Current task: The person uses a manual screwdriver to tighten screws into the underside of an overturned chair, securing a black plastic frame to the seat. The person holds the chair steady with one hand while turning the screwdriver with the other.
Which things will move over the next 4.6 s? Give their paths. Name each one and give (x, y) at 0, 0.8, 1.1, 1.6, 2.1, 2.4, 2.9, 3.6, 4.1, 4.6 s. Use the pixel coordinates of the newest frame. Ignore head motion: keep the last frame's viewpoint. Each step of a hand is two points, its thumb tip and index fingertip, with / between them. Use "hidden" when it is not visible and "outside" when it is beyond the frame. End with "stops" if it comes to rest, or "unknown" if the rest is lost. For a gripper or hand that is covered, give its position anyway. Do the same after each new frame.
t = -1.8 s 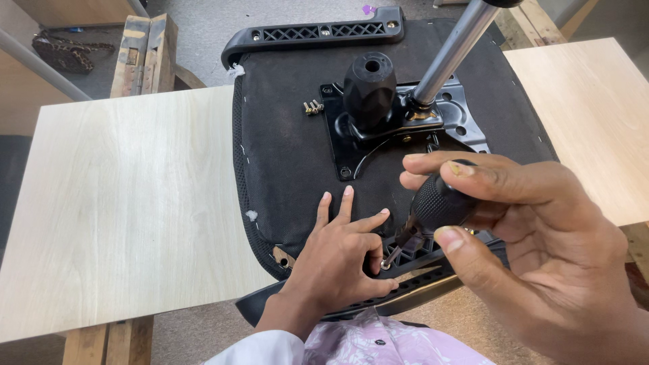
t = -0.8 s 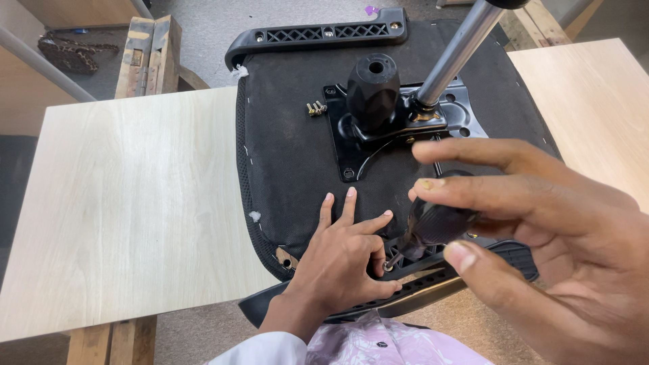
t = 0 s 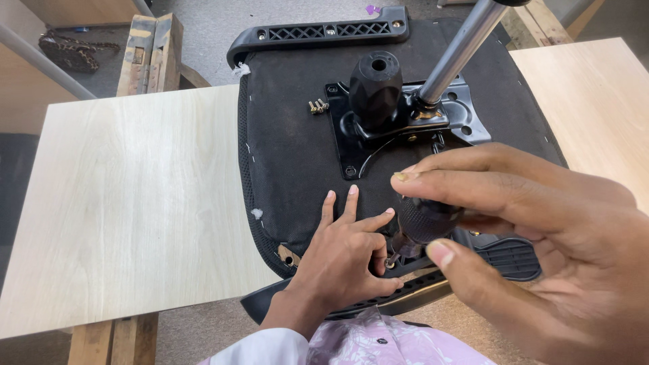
black-handled screwdriver: (422, 221) (421, 218) (422, 223) (437, 218) (436, 208) (438, 215) (440, 220) (440, 204) (415, 225) (440, 221)
right hand: (439, 236)/(412, 181) (450, 242)/(413, 170) (418, 253)/(417, 186) (441, 248)/(448, 175) (462, 227)/(442, 177) (433, 233)/(442, 179) (431, 237)/(444, 188) (432, 230)/(452, 165) (421, 261)/(412, 210) (457, 247)/(459, 196)

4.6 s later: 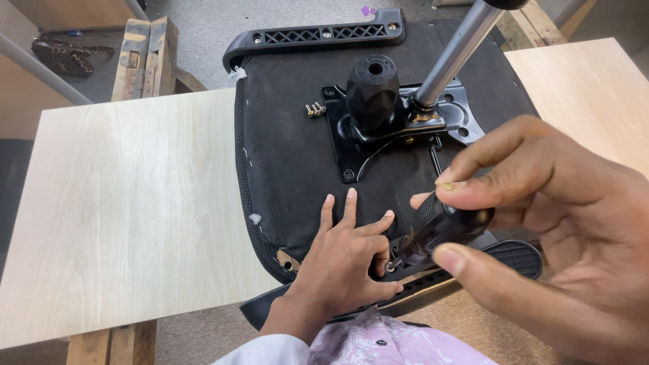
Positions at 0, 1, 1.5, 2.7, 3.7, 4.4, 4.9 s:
black-handled screwdriver: (439, 225) (427, 228) (449, 205) (433, 237) (435, 220) (445, 221) (451, 232)
right hand: (456, 250)/(458, 200) (418, 252)/(446, 206) (445, 210)/(467, 170) (447, 259)/(439, 203) (440, 243)/(456, 179) (484, 233)/(481, 189) (478, 247)/(470, 201)

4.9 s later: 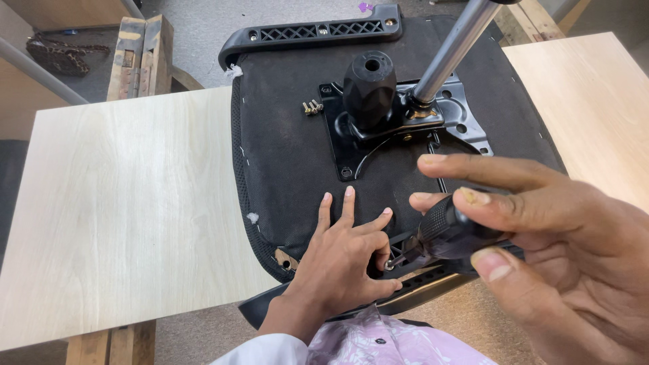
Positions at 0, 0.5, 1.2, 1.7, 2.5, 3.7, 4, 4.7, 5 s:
black-handled screwdriver: (447, 229) (453, 222) (450, 216) (466, 207) (444, 218) (486, 238) (479, 231) (467, 222) (473, 217)
left hand: (394, 289)/(367, 272) (396, 289)/(380, 263) (397, 289)/(379, 265) (398, 289)/(381, 265) (403, 289)/(376, 266) (395, 290)/(367, 283) (395, 290)/(370, 281) stops
right hand: (474, 243)/(466, 197) (454, 247)/(470, 191) (464, 236)/(480, 180) (462, 223)/(492, 168) (466, 240)/(456, 167) (496, 263)/(505, 195) (462, 255)/(506, 193) (491, 251)/(501, 186) (483, 232)/(512, 174)

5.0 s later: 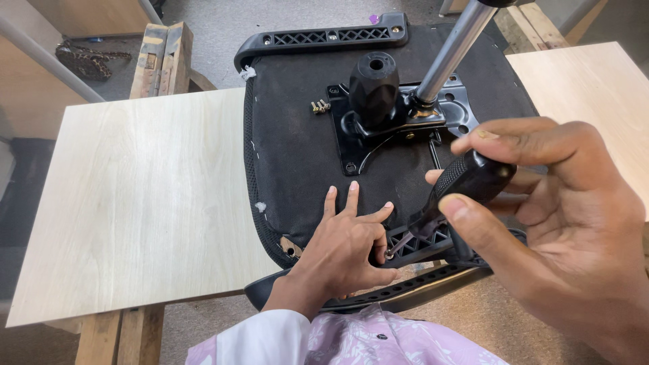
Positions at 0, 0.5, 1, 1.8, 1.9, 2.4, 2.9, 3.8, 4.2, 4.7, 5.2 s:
black-handled screwdriver: (453, 189) (444, 202) (440, 193) (444, 184) (447, 174) (501, 166) (479, 196) (424, 220) (421, 210) (417, 204) (412, 143)
black plastic lattice armrest: (405, 257) (405, 256) (403, 255) (404, 256) (404, 255) (406, 255) (403, 257) (390, 261) (389, 264) (380, 269) (380, 269)
left hand: (388, 276)/(369, 264) (390, 275)/(368, 264) (391, 275)/(364, 269) (388, 275)/(365, 270) (387, 276)/(364, 270) (394, 280)/(364, 270) (397, 277)/(360, 225) (362, 260)/(372, 275) (345, 255)/(354, 271) (320, 200)/(310, 189) (327, 154)/(291, 123)
right hand: (463, 203)/(487, 148) (439, 228)/(466, 173) (450, 221)/(462, 163) (445, 200)/(463, 141) (454, 185)/(467, 126) (593, 134)/(615, 108) (569, 175)/(570, 164) (450, 204)/(454, 167) (447, 182)/(442, 156) (412, 154)/(418, 149) (399, 93)/(423, 83)

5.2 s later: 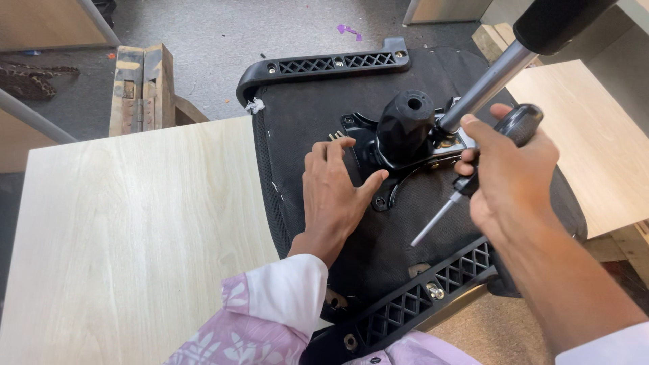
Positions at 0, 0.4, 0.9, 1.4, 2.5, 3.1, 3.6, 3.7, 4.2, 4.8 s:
black-handled screwdriver: (477, 172) (479, 140) (473, 134) (494, 136) (495, 128) (505, 124) (510, 125) (507, 124) (503, 127) (504, 122)
left hand: (383, 175)/(347, 142) (407, 186)/(361, 142) (410, 175)/(365, 127) (431, 161)/(402, 113) (429, 158)/(396, 112) (435, 156)/(406, 115) (440, 154)/(409, 118) (444, 151)/(407, 115) (449, 154)/(411, 111) (450, 150)/(410, 113)
right hand: (468, 122)/(491, 113) (467, 88)/(478, 92) (464, 79)/(475, 81) (491, 82)/(503, 85) (485, 72)/(497, 73) (499, 62)/(507, 69) (505, 63)/(506, 70) (502, 65)/(501, 71) (509, 63)/(506, 69) (509, 57)/(508, 63)

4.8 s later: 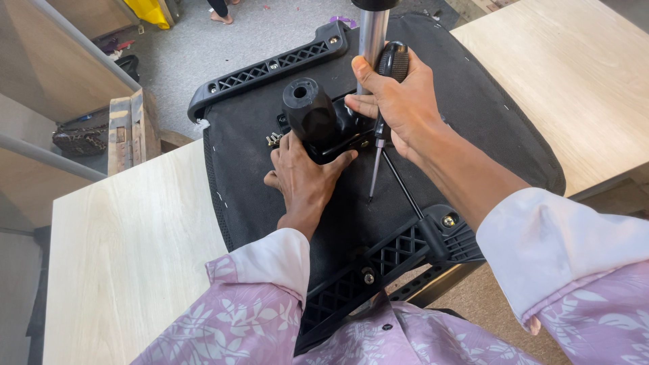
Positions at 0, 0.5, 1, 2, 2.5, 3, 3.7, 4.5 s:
left hand: (356, 156)/(310, 131) (354, 159)/(313, 132) (355, 159)/(313, 131) (354, 160)/(315, 132) (354, 158)/(315, 133) (354, 158)/(316, 133) (354, 158)/(315, 132) (342, 170)/(307, 132)

